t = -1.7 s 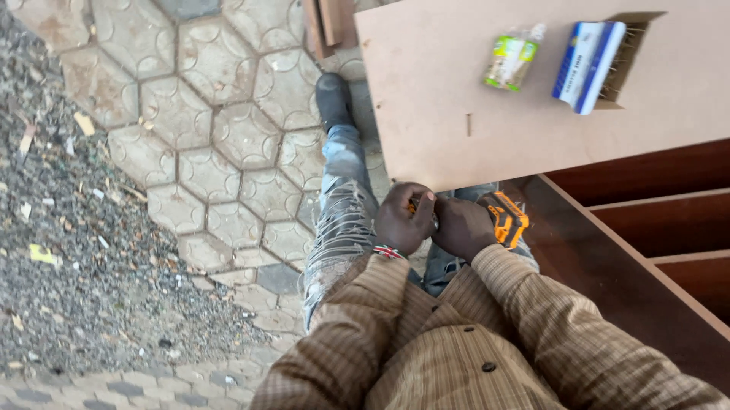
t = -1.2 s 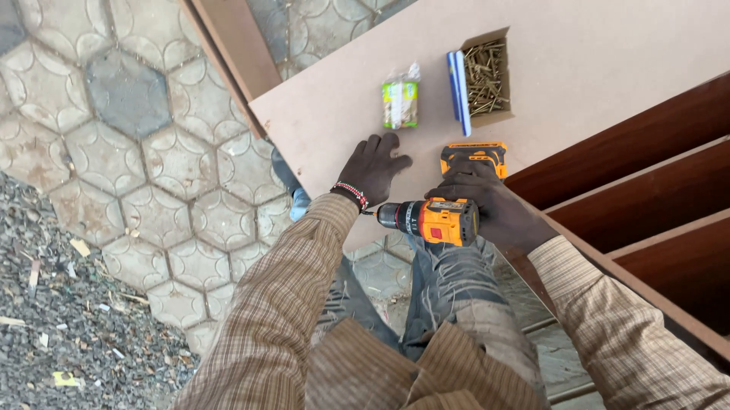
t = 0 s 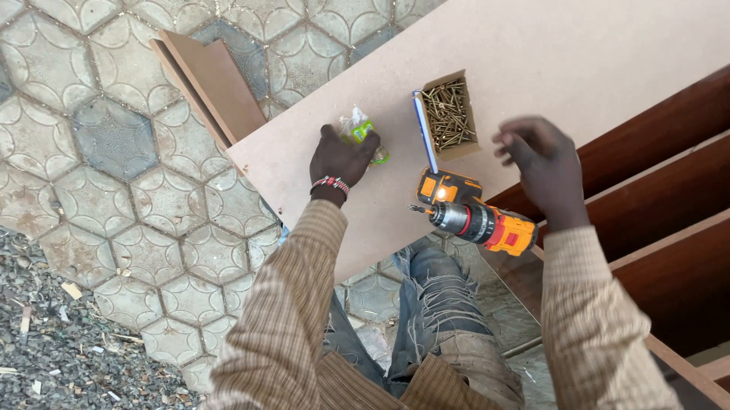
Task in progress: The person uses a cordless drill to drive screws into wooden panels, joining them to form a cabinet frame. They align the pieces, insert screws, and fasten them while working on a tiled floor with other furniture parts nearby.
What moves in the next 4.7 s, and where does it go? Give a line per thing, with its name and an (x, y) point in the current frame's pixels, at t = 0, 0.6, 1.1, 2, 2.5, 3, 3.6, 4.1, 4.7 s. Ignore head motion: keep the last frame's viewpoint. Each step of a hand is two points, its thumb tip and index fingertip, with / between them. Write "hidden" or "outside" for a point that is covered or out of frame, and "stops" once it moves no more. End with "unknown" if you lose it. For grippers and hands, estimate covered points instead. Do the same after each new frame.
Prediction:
soap bar in green wrapper: (362, 136) (325, 184) (320, 177) (303, 168) (302, 169) (313, 174) (311, 175) (332, 186) (350, 160)
brass screws: hidden hidden (472, 109) (324, 196) (308, 185) (311, 181) (308, 187) (325, 208) (456, 259)
left hand: (378, 136)/(340, 137) (318, 174)/(329, 165) (309, 163)/(326, 160) (270, 140)/(302, 146) (265, 142)/(295, 146) (323, 169)/(293, 152) (324, 177)/(286, 152) (323, 173)/(308, 170) (358, 155)/(330, 157)
right hand: (501, 136)/(500, 128) (444, 116)/(455, 111) (467, 114)/(473, 116) (332, 188)/(314, 188) (319, 186)/(315, 179) (322, 174)/(317, 171) (311, 180)/(315, 203) (327, 201)/(330, 224) (456, 271)/(469, 284)

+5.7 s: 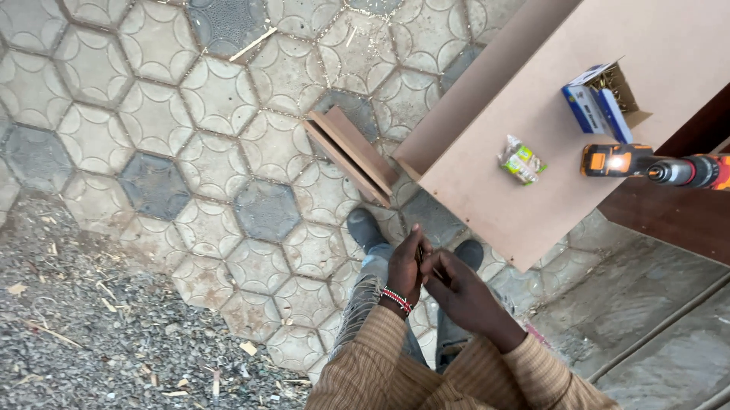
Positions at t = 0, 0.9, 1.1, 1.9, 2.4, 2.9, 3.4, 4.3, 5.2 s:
orange and black cordless drill: (662, 169) (652, 172) (648, 187) outside outside outside outside stops
brass screws: (422, 256) (649, 22) outside outside hidden hidden hidden hidden hidden
left hand: (420, 230)/(433, 253) outside/(661, 5) outside outside outside outside outside outside outside
right hand: (430, 279)/(430, 278) (632, 160)/(662, 170) (676, 145)/(690, 156) outside outside outside outside outside outside

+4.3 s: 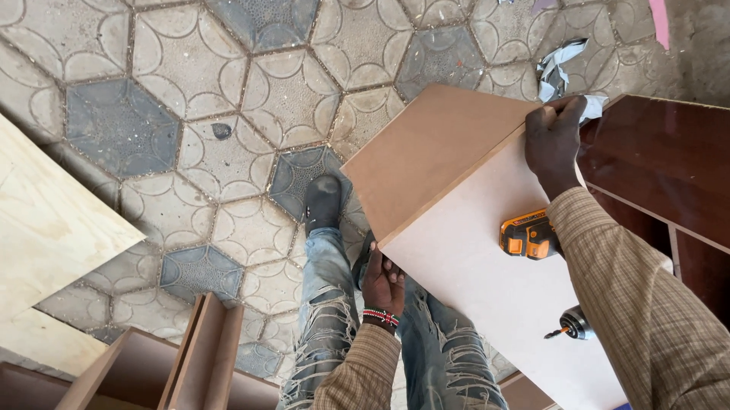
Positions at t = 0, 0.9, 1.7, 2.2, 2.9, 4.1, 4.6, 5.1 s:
orange and black cordless drill: (545, 251) (545, 251) (545, 251) (545, 251) (579, 288) (491, 324) (475, 327) (470, 327)
left hand: (374, 246)/(385, 261) (385, 238)/(381, 260) (377, 245)/(383, 262) (373, 248)/(372, 265) (397, 254)/(411, 258) (401, 247)/(410, 260) (405, 255)/(415, 244) (397, 255)/(410, 244)
right hand: (539, 111)/(555, 106) (534, 119)/(553, 111) (533, 118)/(551, 109) (603, 187)/(591, 181) (562, 302)/(573, 294) (482, 352)/(485, 317) (467, 361)/(463, 344) (459, 363)/(455, 341)

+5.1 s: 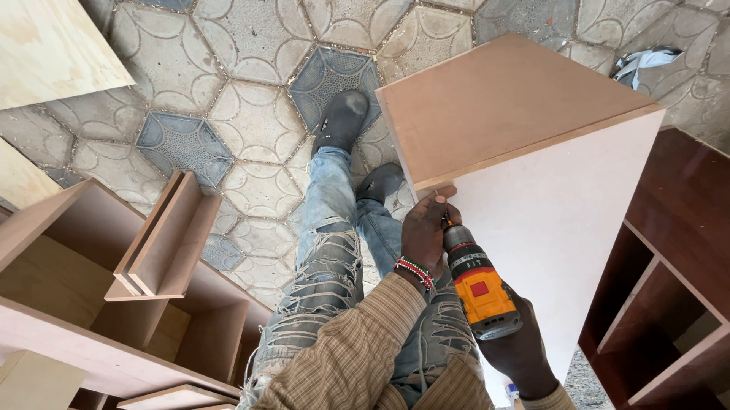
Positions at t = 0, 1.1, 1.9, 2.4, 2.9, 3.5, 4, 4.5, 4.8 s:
orange and black cordless drill: (479, 287) (474, 276) (483, 268) stops
left hand: (443, 196)/(456, 190) (445, 194)/(457, 188) (452, 192)/(461, 188) (452, 191)/(461, 187) (453, 189)/(463, 187) (416, 196)/(426, 195) (416, 190)/(427, 192) (417, 187)/(429, 190) (411, 176)/(425, 190)
right hand: (464, 316)/(468, 296) (470, 322)/(474, 298) (467, 321)/(461, 297) (471, 322)/(462, 299) (475, 384)/(470, 361) outside/(496, 397) (490, 390)/(488, 377) (499, 372)/(497, 360) (494, 357)/(494, 347)

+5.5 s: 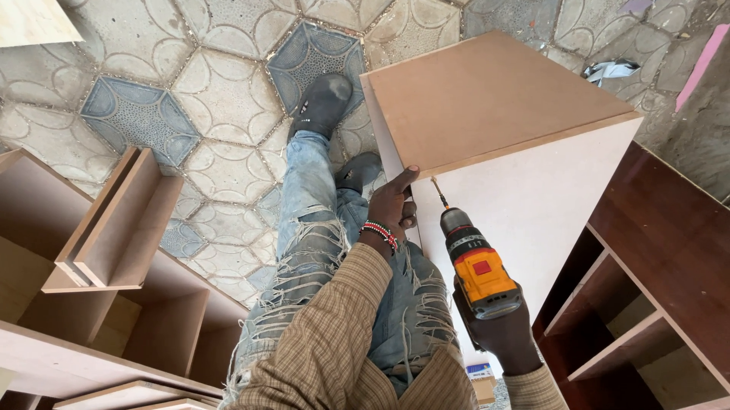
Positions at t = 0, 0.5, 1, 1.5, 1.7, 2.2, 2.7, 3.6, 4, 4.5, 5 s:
orange and black cordless drill: (479, 266) (472, 266) (465, 263) (461, 263) (458, 264) (458, 258) (456, 255) (452, 250) (446, 246) (455, 292) (486, 341)
left hand: (418, 170)/(417, 178) (416, 170)/(411, 183) (412, 170)/(408, 183) (412, 171)/(406, 184) (413, 173)/(406, 188) (412, 170)/(400, 190) (413, 173)/(411, 188) (412, 175)/(411, 188) (411, 175)/(406, 193) (418, 202)/(425, 184) (557, 280)/(566, 269)
right hand: (460, 310)/(461, 302) (455, 290)/(457, 284) (455, 291)/(460, 278) (453, 290)/(455, 279) (452, 291)/(456, 277) (442, 286)/(445, 276) (437, 283)/(440, 269) (435, 272)/(441, 267) (438, 276)/(442, 264) (429, 302)/(434, 288) (457, 339)/(472, 336)

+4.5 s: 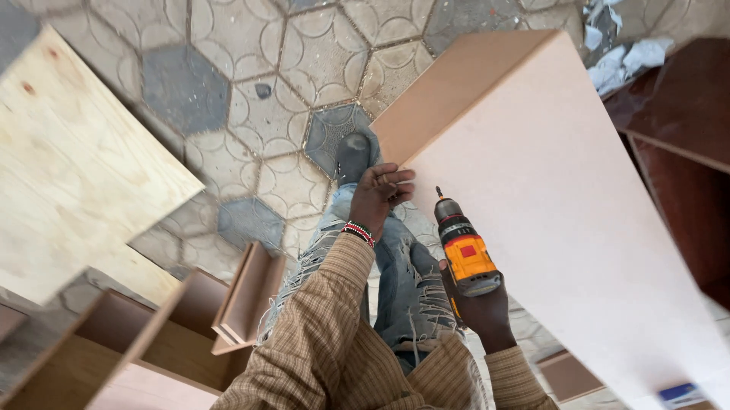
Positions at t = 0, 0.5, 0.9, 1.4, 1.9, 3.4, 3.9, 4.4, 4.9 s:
orange and black cordless drill: (467, 251) (520, 290) (516, 256) (513, 225) (474, 242) (459, 201) (459, 200) (461, 189) (470, 169)
brass screw: hidden (526, 196) (549, 153) (540, 106) (514, 127) (464, 121) (480, 104) (472, 107) (475, 101)
left hand: (395, 185)/(395, 168) (522, 193)/(532, 181) (540, 141)/(550, 134) (533, 98)/(541, 93) (516, 118)/(512, 118) (463, 129)/(472, 129) (481, 116)/(485, 115) (470, 117)/(479, 117) (574, 6)/outside
right hand: (438, 265)/(451, 255) (488, 296)/(491, 284) (483, 257)/(487, 243) (466, 228)/(490, 209) (458, 258)/(463, 238) (440, 206)/(440, 204) (440, 213)/(446, 203) (447, 204)/(452, 198) (462, 181)/(472, 170)

